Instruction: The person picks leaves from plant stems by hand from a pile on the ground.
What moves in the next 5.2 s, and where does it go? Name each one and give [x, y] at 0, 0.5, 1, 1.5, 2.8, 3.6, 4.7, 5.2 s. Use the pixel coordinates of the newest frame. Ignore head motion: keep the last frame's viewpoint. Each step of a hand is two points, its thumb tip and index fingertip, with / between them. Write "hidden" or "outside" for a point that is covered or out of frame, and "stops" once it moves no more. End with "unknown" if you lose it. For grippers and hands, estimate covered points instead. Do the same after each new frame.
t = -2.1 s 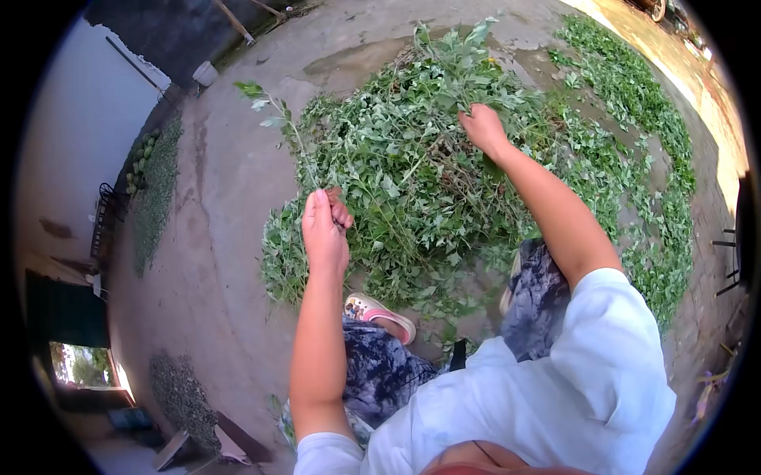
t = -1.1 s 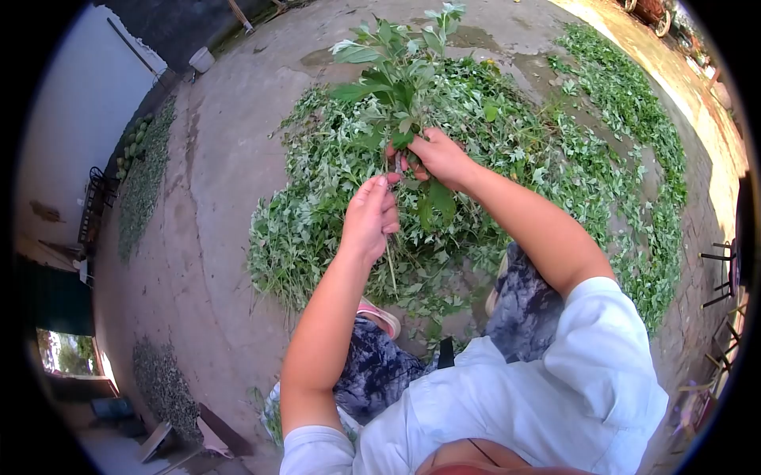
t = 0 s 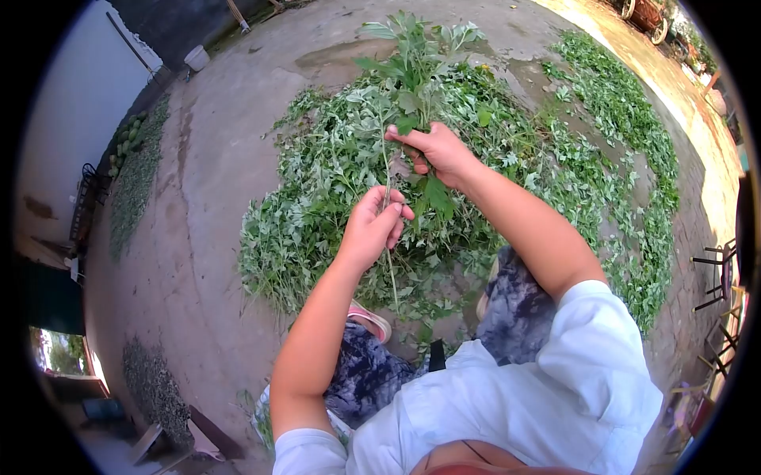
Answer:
bunch of leafy mugwort stems: [414, 83] [416, 84] [517, 83] [370, 122] [316, 162] hidden hidden hidden
handful of long leafy stems: hidden hidden hidden hidden hidden [359, 187] [422, 173] [464, 151]
left hand: [399, 199]/[400, 200] [383, 188]/[386, 203] [364, 202]/[367, 215] [370, 187]/[380, 191] [228, 324]/[234, 329] [284, 307]/[282, 302] [397, 251]/[399, 263] [312, 276]/[316, 289]
right hand: [396, 128]/[396, 139] [404, 127]/[406, 138] [490, 91]/[485, 98] [380, 173]/[378, 177] [312, 205]/[318, 208] [372, 210]/[371, 210] [416, 187]/[411, 198] [461, 158]/[454, 167]

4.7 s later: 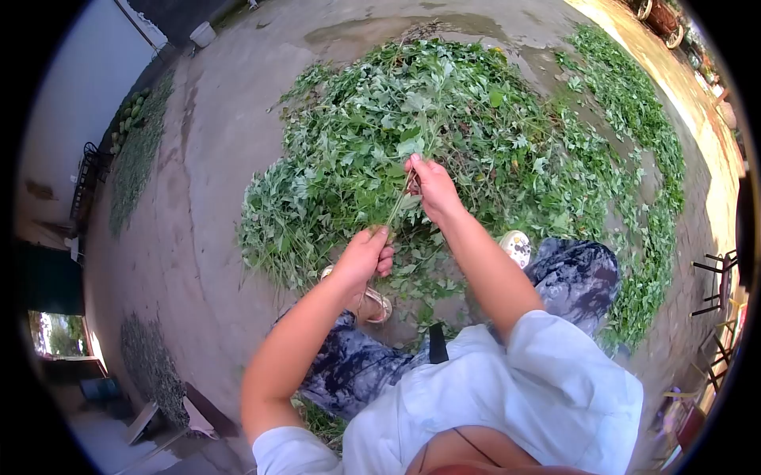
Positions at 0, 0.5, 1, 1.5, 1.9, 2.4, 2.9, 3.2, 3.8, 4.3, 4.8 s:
handful of long leafy stems: [416, 142] [465, 125] [426, 126] [332, 169] [333, 187] [295, 205] hidden hidden hidden hidden hidden
small green leaf sprig: hidden hidden hidden hidden hidden hidden hidden hidden hidden [387, 218] [343, 213]
left hand: [386, 226]/[386, 239] [291, 248]/[295, 263] [246, 429]/[241, 435] [289, 265]/[286, 264] [325, 243]/[328, 255] [306, 236]/[308, 246] [340, 238]/[333, 231] [344, 240]/[335, 232] [355, 245]/[347, 235] [349, 243]/[341, 236] [341, 223]/[344, 223]
right hand: [410, 158]/[404, 170] [462, 133]/[454, 142] [435, 152]/[417, 155] [352, 200]/[350, 208] [364, 182]/[360, 181] [305, 193]/[300, 205] [533, 150]/[529, 150] [399, 154]/[400, 146] [389, 217]/[397, 218] [395, 222]/[397, 223] [361, 206]/[355, 203]

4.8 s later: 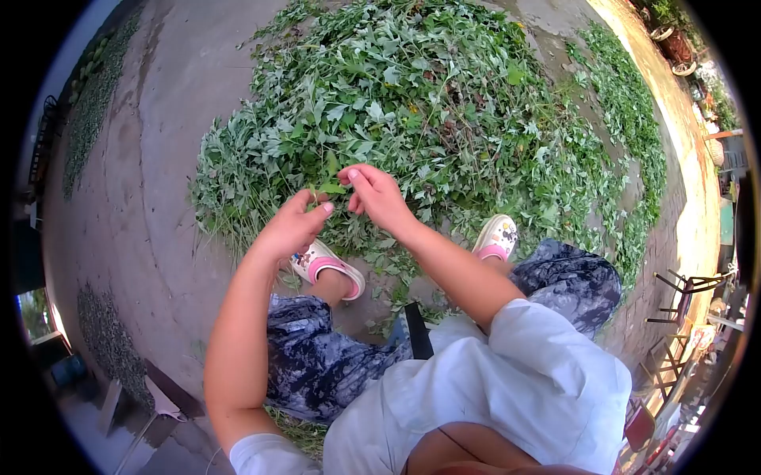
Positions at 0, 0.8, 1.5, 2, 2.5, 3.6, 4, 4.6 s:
narrow-leaved green sprig: hidden hidden [315, 222] [295, 223] [232, 231] hidden hidden hidden
long thin plant stem: hidden hidden hidden hidden hidden [420, 165] [420, 186] [436, 177]
left hand: [330, 203]/[330, 200] [198, 385]/[184, 383] [211, 249]/[232, 238] [321, 232]/[335, 218] [241, 229]/[265, 226] [366, 256]/[347, 242] [387, 257]/[370, 259] [311, 258]/[329, 258]
right hand: [355, 179]/[346, 173] [393, 166]/[387, 166] [397, 205]/[391, 185] [319, 262]/[306, 227] [363, 244]/[366, 239] [415, 160]/[404, 172] [426, 156]/[413, 165] [444, 151]/[435, 167]

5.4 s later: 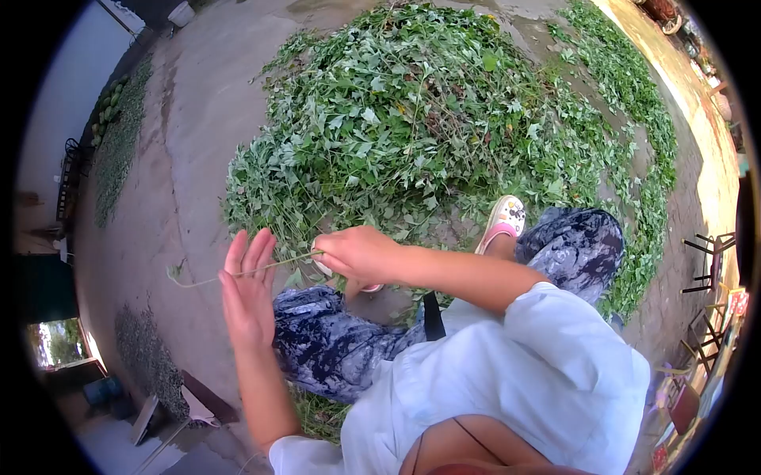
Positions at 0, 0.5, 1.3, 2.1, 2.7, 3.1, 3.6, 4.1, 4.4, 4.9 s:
bunch of silvery mugwort sprigs: hidden hidden hidden hidden [390, 77] [389, 63] [344, 85] [467, 83] [390, 87] [371, 89]
left hand: [218, 267]/[244, 254] [154, 306]/[180, 325] [234, 264]/[239, 257] [341, 210]/[341, 225] [328, 197]/[339, 197] [324, 188]/[337, 188] [349, 172]/[361, 180] [347, 198]/[349, 214] [321, 188]/[330, 196] [317, 180]/[314, 196]
right hand: [323, 255]/[335, 252] [501, 150]/[503, 145] [369, 169]/[362, 164] [448, 116]/[440, 120] [392, 96]/[400, 86] [391, 84]/[386, 81] [345, 131]/[339, 131] [455, 83]/[456, 84] [390, 104]/[396, 100] [367, 106]/[373, 106]

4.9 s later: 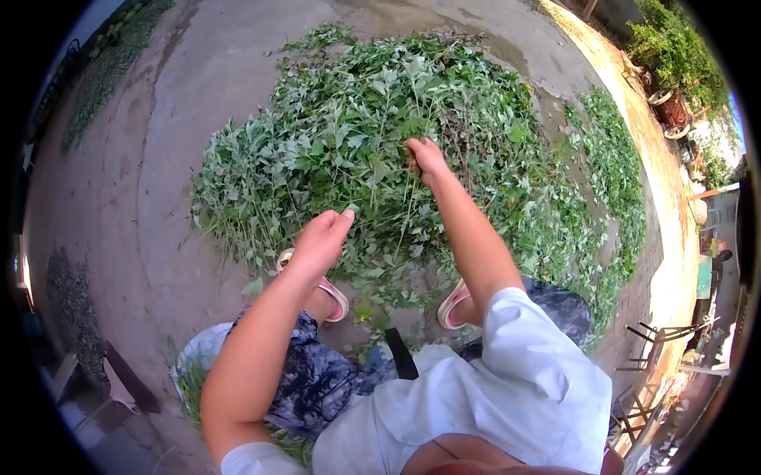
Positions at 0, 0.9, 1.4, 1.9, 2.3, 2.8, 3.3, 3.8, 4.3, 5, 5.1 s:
bunch of silvery mugwort sprigs: [414, 125] [368, 124] [373, 114] [444, 161] [243, 153] hidden hidden hidden hidden hidden hidden
small bunch of mugwort sprigs: hidden hidden hidden hidden hidden hidden [375, 172] [350, 158] [313, 135] [366, 147] [362, 153]
left hand: [349, 213]/[341, 229] [335, 204]/[337, 210] [346, 200]/[339, 194] [383, 252]/[368, 265] [355, 245]/[347, 282] [362, 234]/[361, 245] [393, 217]/[379, 228] [359, 208]/[360, 226] [332, 165]/[334, 171] [389, 203]/[393, 211] [388, 206]/[390, 215]
right hand: [403, 141]/[407, 142] [353, 150]/[359, 161] [357, 170]/[347, 169] [417, 171]/[417, 173] [262, 167]/[291, 141] [424, 162]/[430, 159] [415, 198]/[411, 199] [417, 174]/[424, 169] [386, 235]/[387, 231] [408, 230]/[396, 235] [429, 209]/[408, 215]

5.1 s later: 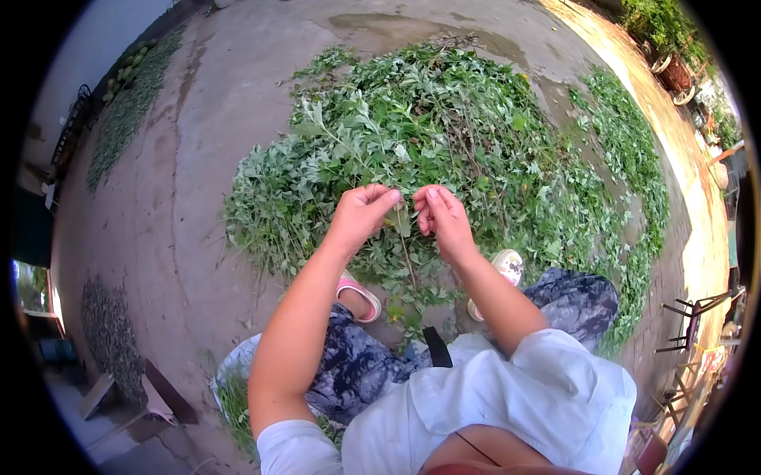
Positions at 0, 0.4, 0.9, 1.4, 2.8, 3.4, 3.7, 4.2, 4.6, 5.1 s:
small bunch of mugwort sprigs: [369, 152] [413, 134] [480, 126] [442, 100] [459, 112] [450, 126] [491, 118] [488, 119] [350, 226] [399, 178]
left hand: [395, 191]/[398, 199] [403, 201]/[400, 216] [369, 195]/[375, 202] [382, 191]/[374, 210] [418, 216]/[413, 221] [411, 194]/[407, 216] [413, 206]/[406, 224] [397, 202]/[394, 217] [382, 202]/[395, 211] [406, 220]/[403, 232]
right hand: [429, 190]/[414, 199] [422, 163]/[417, 177] [474, 147]/[478, 144] [449, 128]/[454, 124] [443, 144]/[429, 150] [431, 157]/[422, 164] [475, 129]/[466, 135] [474, 170]/[473, 166] [409, 235]/[395, 216] [426, 224]/[419, 212]

